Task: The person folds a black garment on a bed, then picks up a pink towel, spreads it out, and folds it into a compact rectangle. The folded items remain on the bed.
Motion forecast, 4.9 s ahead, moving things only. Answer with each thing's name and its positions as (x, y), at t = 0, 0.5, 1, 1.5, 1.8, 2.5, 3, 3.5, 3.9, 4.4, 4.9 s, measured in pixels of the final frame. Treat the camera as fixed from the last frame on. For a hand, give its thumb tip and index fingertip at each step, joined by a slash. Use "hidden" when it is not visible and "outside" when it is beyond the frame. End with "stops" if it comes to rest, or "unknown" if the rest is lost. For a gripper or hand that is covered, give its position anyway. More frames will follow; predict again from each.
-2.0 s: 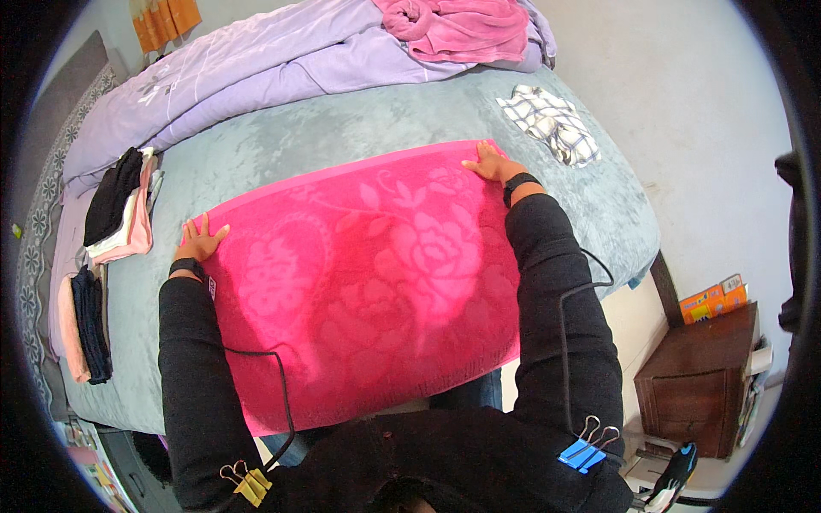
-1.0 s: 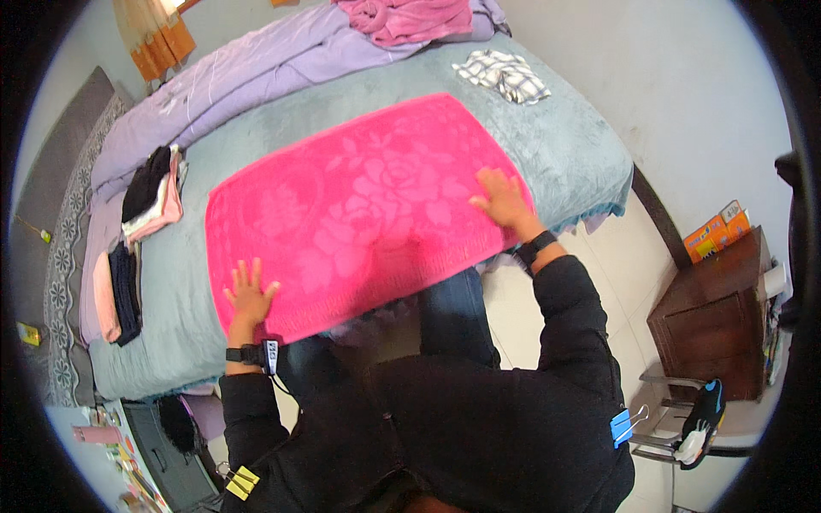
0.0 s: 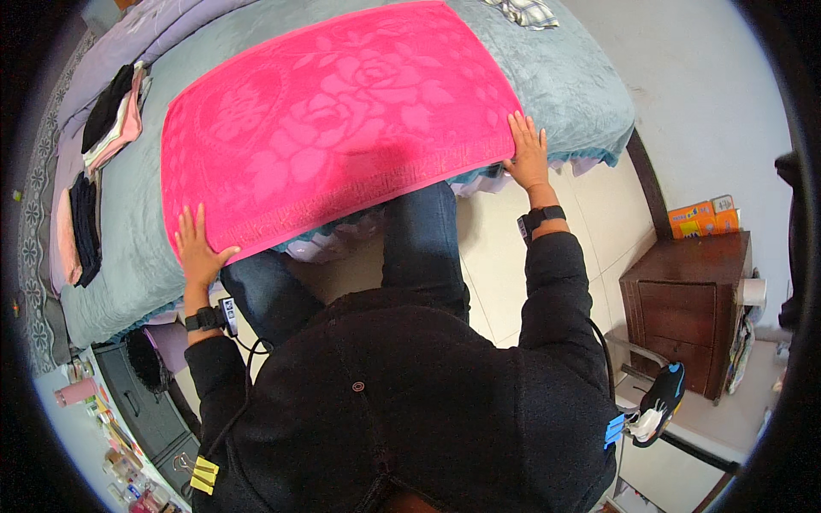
left hand: (235, 248)/(199, 204) (242, 226)/(214, 198) (224, 228)/(193, 215) (297, 207)/(278, 169) (304, 210)/(281, 175) (305, 197)/(276, 163) (310, 197)/(277, 165) (336, 205)/(311, 163) (238, 225)/(215, 198) (215, 220)/(188, 204) (198, 239)/(172, 223)
right hand: (502, 158)/(507, 116) (422, 179)/(423, 136) (439, 159)/(442, 125) (390, 181)/(382, 143) (369, 192)/(365, 149) (354, 177)/(355, 129) (357, 174)/(363, 129) (356, 200)/(355, 152) (463, 145)/(474, 111) (484, 134)/(505, 112) (486, 136)/(504, 110)

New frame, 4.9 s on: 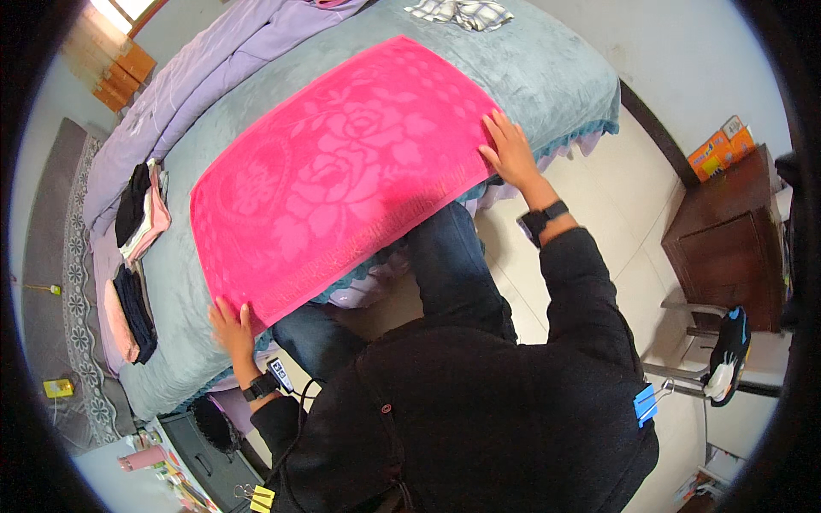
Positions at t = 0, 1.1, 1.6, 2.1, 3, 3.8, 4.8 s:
left hand: (245, 306)/(218, 296) (313, 295)/(292, 265) (340, 243)/(323, 205) (314, 285)/(291, 250) (244, 286)/(220, 275) (252, 325)/(234, 314) (228, 233)/(211, 224)
right hand: (480, 148)/(488, 117) (398, 250)/(375, 220) (364, 223)/(344, 190) (415, 239)/(390, 203) (429, 174)/(429, 136) (490, 145)/(498, 120) (471, 142)/(464, 119)

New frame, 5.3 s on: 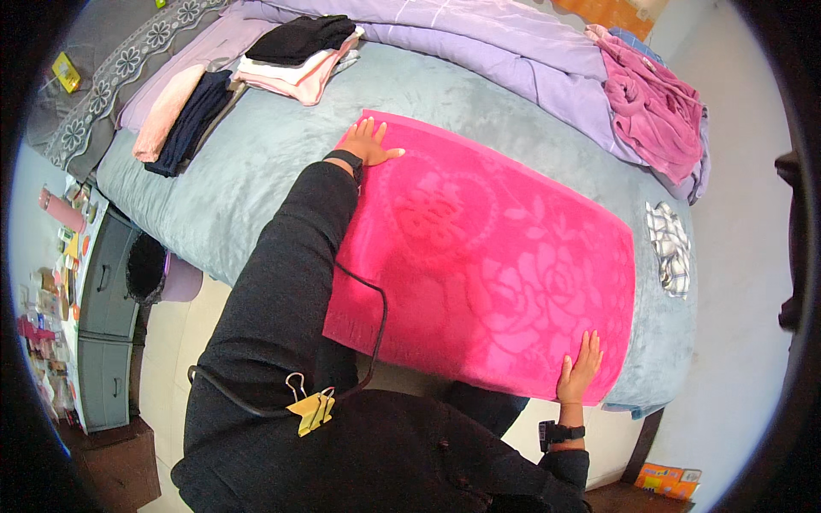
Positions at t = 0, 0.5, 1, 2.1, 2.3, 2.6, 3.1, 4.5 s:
left hand: (401, 150)/(381, 122) (478, 184)/(470, 153) (449, 172)/(440, 138) (447, 333)/(475, 294) (403, 317)/(418, 272) (322, 265)/(303, 222) (343, 317)/(355, 283) (305, 256)/(285, 219)
right hand: (565, 356)/(588, 333) (572, 319)/(586, 292) (543, 221)/(561, 198) (468, 342)/(490, 301) (509, 347)/(537, 315) (580, 352)/(610, 342) (500, 383)/(524, 356) (590, 361)/(616, 352)

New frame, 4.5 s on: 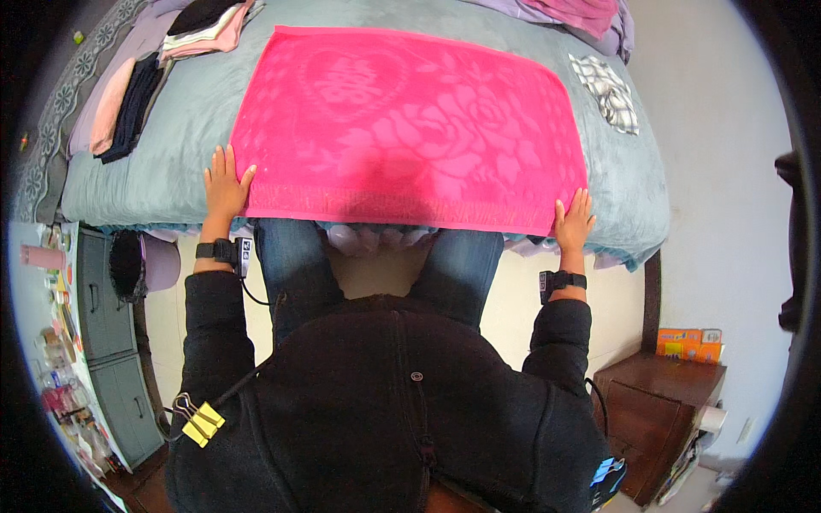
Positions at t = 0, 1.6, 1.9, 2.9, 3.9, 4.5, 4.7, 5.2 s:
pink floral towel: (413, 126) (413, 126) (413, 126) (413, 126) (408, 140) (415, 127) (414, 126) (376, 124)
left hand: (255, 169)/(230, 145) (422, 156)/(417, 120) (300, 111)/(278, 87) (318, 91)/(296, 69) (279, 65)/(263, 55) (239, 150)/(229, 131) (233, 173)/(218, 164) (237, 173)/(230, 172)
right hand: (557, 201)/(581, 189) (437, 152)/(441, 118) (527, 150)/(547, 133) (531, 132)/(549, 117) (543, 95)/(560, 102) (580, 205)/(588, 204) (568, 216)/(572, 224) (543, 100)/(543, 96)

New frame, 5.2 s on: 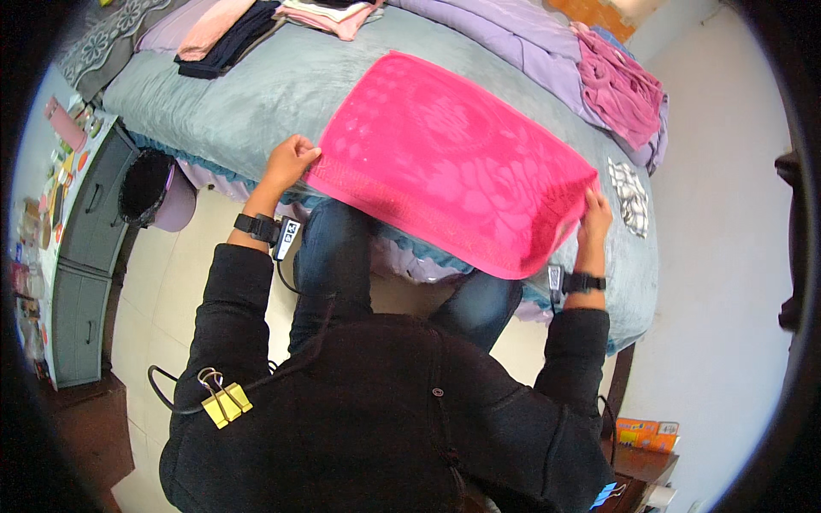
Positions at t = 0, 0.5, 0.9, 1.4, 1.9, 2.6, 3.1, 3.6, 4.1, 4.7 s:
pink floral towel: (459, 164) (412, 134) (404, 139) (417, 145) (502, 120) (538, 84) (500, 148) (466, 170) (458, 171) (461, 162)
left hand: (319, 151)/(309, 147) (317, 129)/(330, 146) (332, 149)/(330, 151) (316, 181)/(314, 187) (358, 1)/outside outside (383, 129)/(386, 133) (360, 195)/(363, 196) (423, 65)/(413, 81) (426, 73)/(425, 71)
right hand: (587, 190)/(586, 187) (333, 169)/(334, 143) (420, 231)/(426, 200) (454, 248)/(452, 223) (588, 186)/(586, 173) (683, 46)/(683, 40) (566, 228)/(569, 221) (512, 293)/(513, 286) (522, 122)/(535, 116) (524, 123)/(530, 125)

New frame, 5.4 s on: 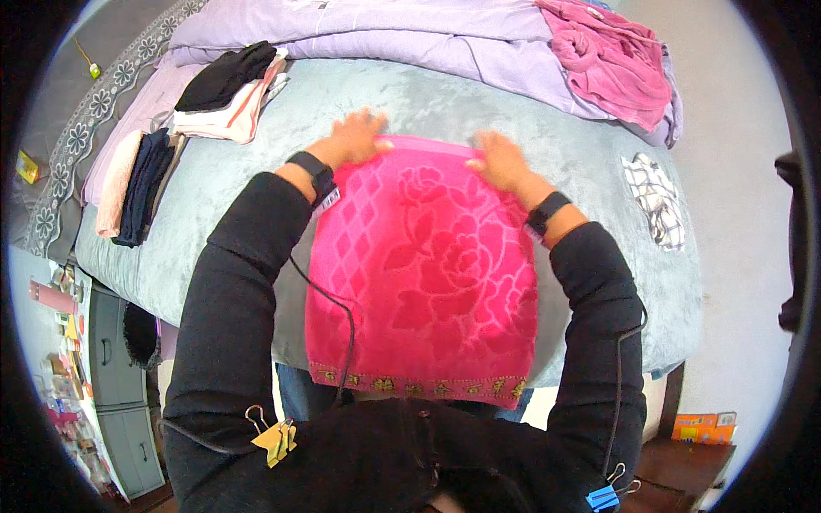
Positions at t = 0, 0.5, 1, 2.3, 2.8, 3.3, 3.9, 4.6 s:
left hand: (390, 150)/(383, 113) (379, 173)/(368, 138) (418, 241)/(421, 196) (343, 252)/(320, 212) (378, 330)/(375, 288) (370, 356)/(372, 321) (306, 368)/(309, 339) (318, 383)/(324, 355)
right hand: (468, 164)/(478, 137) (474, 186)/(494, 156) (429, 247)/(442, 197) (494, 280)/(529, 244) (430, 339)/(461, 297) (413, 376)/(440, 343) (513, 391)/(527, 360) (519, 383)/(525, 385)

